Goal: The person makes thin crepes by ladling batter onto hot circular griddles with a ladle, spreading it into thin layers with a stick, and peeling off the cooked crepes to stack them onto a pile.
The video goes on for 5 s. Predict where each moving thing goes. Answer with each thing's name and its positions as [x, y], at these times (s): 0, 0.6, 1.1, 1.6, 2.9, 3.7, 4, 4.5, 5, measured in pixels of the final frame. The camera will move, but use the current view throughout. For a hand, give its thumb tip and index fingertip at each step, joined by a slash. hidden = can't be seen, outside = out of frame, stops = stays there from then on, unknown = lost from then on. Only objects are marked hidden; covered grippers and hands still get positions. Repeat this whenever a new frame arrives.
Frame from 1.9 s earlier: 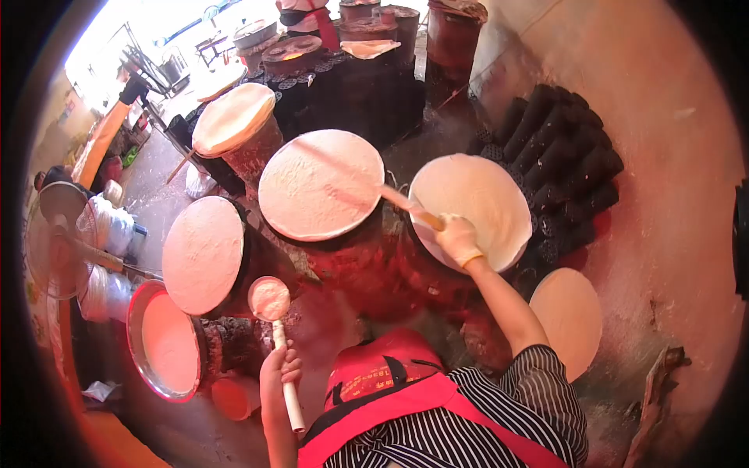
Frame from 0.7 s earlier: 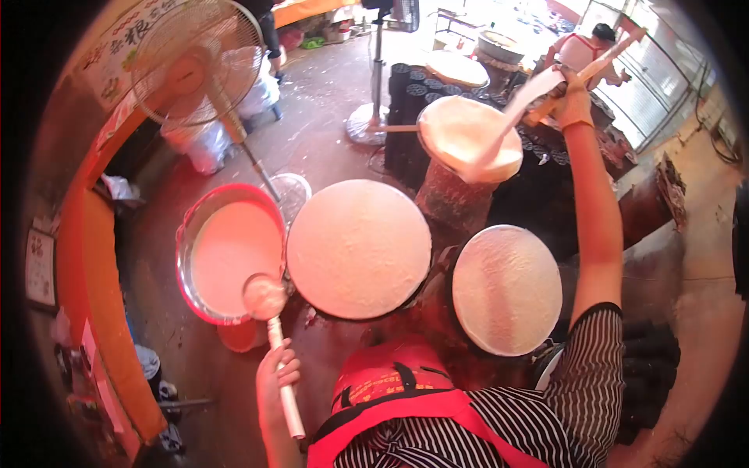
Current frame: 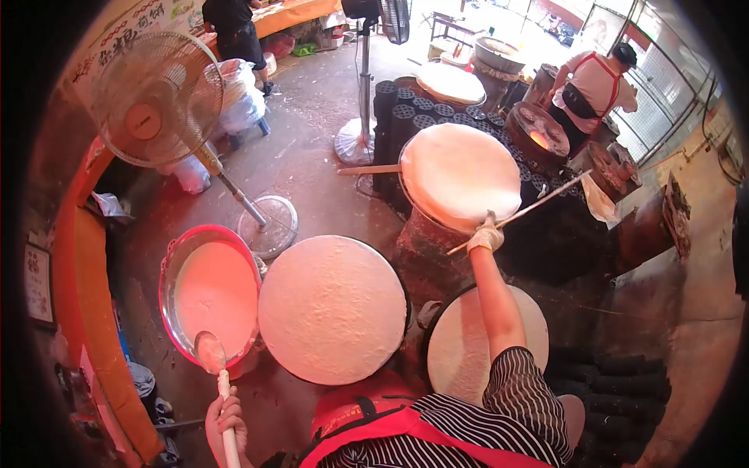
metal ladle with wooden handle: [224, 386] [174, 324] [187, 310] [76, 319] outside [580, 463] outside [502, 467] outside
long flat wooden spreading stick: [521, 213] [227, 316] [191, 312] [134, 315] outside outside outside outside outside
left hand: [216, 393]/[230, 384] [172, 325]/[173, 312] [185, 304]/[188, 308] [73, 319]/[83, 322] outside outside/[566, 467] outside outside outside
right hand: [493, 210]/[489, 216] [236, 339]/[235, 324] [216, 352]/[208, 332] [206, 373]/[180, 353] outside outside outside outside outside

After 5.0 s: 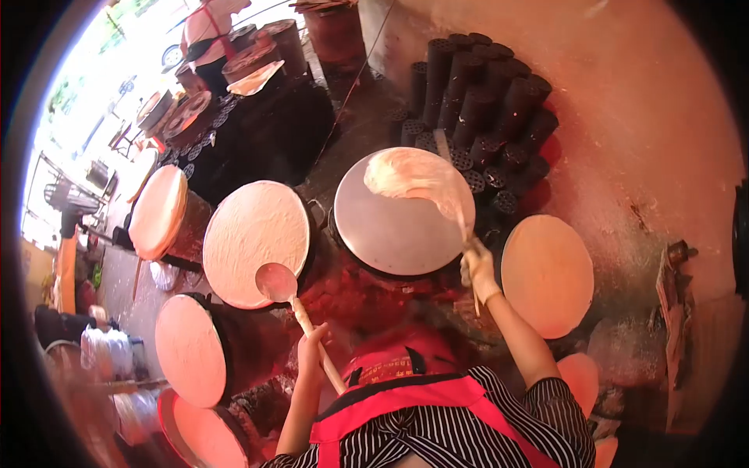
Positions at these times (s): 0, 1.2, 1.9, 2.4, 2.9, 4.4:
metal ladle with wooden handle: [302, 316] [342, 367] [289, 345] [236, 377] [270, 377] [350, 340]
long flat wooden spreading stick: [460, 220] [420, 227] [442, 309] [330, 255] [339, 277] [468, 271]
left hand: [324, 323]/[325, 324] [364, 366]/[369, 363] [303, 363]/[309, 362] [252, 391]/[258, 387] [286, 394]/[293, 392] [362, 352]/[358, 355]
right hand: [459, 241]/[457, 233] [460, 245]/[450, 240] [429, 350]/[426, 336] [325, 265]/[331, 255] [350, 295]/[350, 287] [455, 288]/[458, 278]

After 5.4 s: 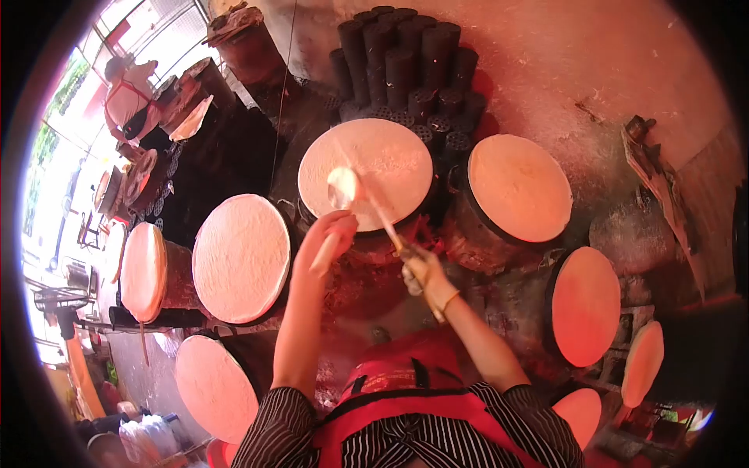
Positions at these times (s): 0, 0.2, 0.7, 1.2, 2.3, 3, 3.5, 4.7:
metal ladle with wooden handle: [335, 220] [321, 240] [348, 360] [353, 362] [367, 313] [472, 252] [490, 171] [589, 196]
long flat wooden spreading stick: [390, 232] [415, 209] [420, 269] [483, 236] [529, 235] [466, 159] [606, 148] [668, 335]
thin round cooked crepe: [520, 187] [520, 187] [520, 187] [520, 187] [520, 187] [522, 188] [561, 175] [645, 361]
left hand: [347, 212]/[341, 219] [330, 232]/[322, 240] [348, 356]/[353, 360] [350, 360]/[361, 355] [364, 304]/[374, 304] [472, 253]/[480, 255] [494, 176]/[494, 178] [589, 194]/[588, 202]
right hand: [407, 246]/[403, 239] [421, 233]/[422, 222] [450, 285]/[447, 269] [480, 271]/[478, 263] [515, 273]/[512, 270] [488, 195]/[504, 172] [604, 166]/[602, 165] [655, 350]/[650, 344]

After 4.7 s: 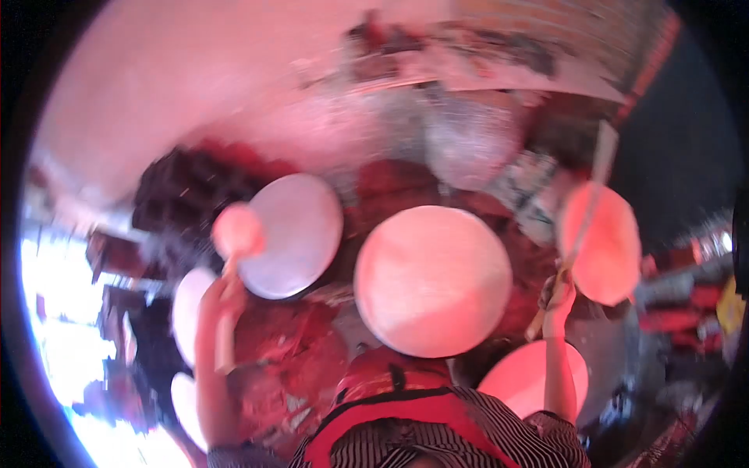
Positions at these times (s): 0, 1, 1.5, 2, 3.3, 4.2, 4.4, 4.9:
metal ladle with wooden handle: [231, 271] [225, 208] [196, 294] [194, 330] [236, 387] [212, 379] [200, 398] [202, 404]
long flat wooden spreading stick: [579, 228] [293, 252] [257, 240] [259, 245] [264, 223] [259, 290] [219, 280] [260, 318]
left hand: [227, 272]/[234, 277] [224, 215]/[223, 210] [201, 293]/[201, 301] [202, 328]/[203, 333] [249, 387]/[250, 379] [219, 385]/[225, 380] [209, 404]/[213, 397] [211, 412]/[216, 411]
right hand: [567, 267]/[555, 262] [289, 271]/[299, 259] [253, 238]/[254, 231] [259, 256]/[264, 256] [290, 231]/[288, 229] [273, 356]/[279, 342] [220, 294]/[225, 287] [261, 332]/[266, 325]

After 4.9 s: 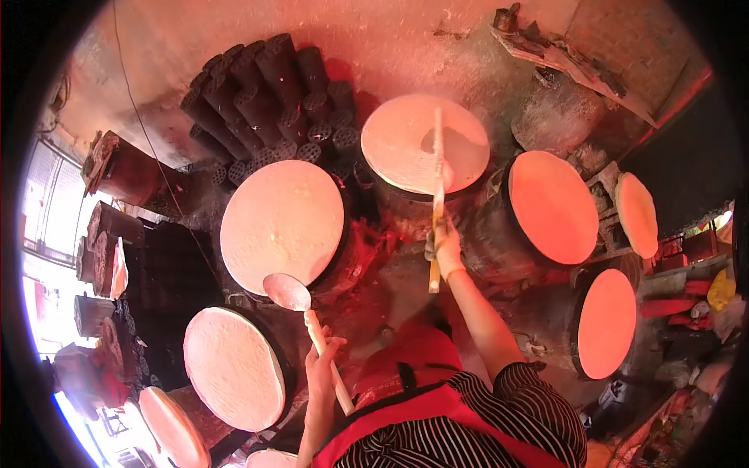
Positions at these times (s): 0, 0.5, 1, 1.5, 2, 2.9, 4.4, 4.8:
metal ladle with wooden handle: [314, 328] [371, 301] [433, 262] [416, 241] [415, 239] [409, 183] outside outside
long flat wooden spreading stick: [438, 199] [466, 201] [492, 172] [484, 177] [473, 177] [440, 198] outside outside
left hand: [335, 338]/[341, 336] [392, 310]/[395, 305] [453, 269]/[453, 266] [440, 252]/[439, 254] [425, 248]/[423, 251] [417, 185]/[415, 186] outside outside
right hand: [437, 215]/[437, 211] [475, 223]/[472, 217] [505, 190]/[498, 189] [485, 176]/[480, 169] [474, 193]/[473, 187] [450, 227]/[446, 219] outside outside

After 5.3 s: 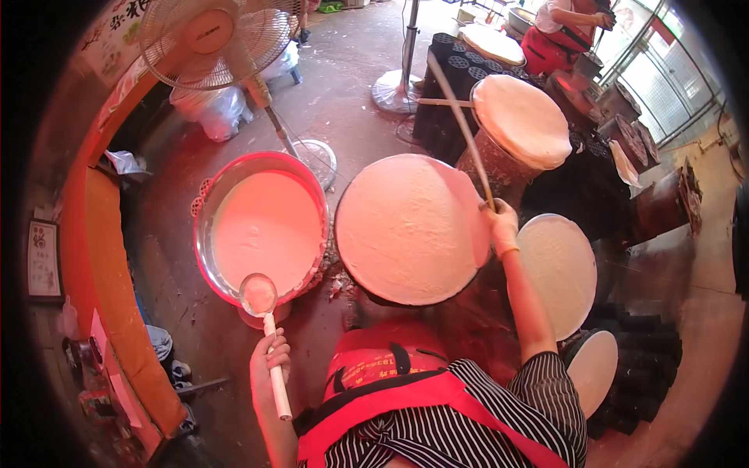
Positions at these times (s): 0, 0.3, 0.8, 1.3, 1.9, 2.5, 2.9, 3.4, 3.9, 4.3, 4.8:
metal ladle with wooden handle: [270, 331] [235, 286] [257, 249] [324, 256] [236, 273] [249, 245] [179, 219] [140, 182] [332, 188] [427, 237] [381, 207]
long flat wooden spreading stick: [468, 140] [468, 142] [541, 47] [499, 128] [399, 136] [246, 238] [226, 242] [198, 174] [377, 172] [463, 255] [459, 275]
thin round cooked crepe: [413, 229] [417, 228] [507, 161] [526, 112] [523, 118] stops
left hand: [270, 330]/[278, 326] [239, 286]/[244, 285] [260, 248]/[261, 252] [322, 257]/[330, 258] [234, 275]/[237, 269] [249, 243]/[250, 245] [173, 214]/[181, 218] [140, 169]/[140, 182] [309, 200]/[309, 178] [426, 245]/[421, 240] [385, 210]/[379, 219]
right hand: [483, 201]/[483, 201] [477, 201]/[482, 206] [559, 89]/[566, 92] [540, 135]/[539, 133] [445, 194]/[435, 194] [266, 278]/[263, 256] [268, 310]/[256, 283] [245, 244]/[235, 213] [410, 269]/[415, 229] [452, 314]/[464, 298] [439, 299]/[454, 287]

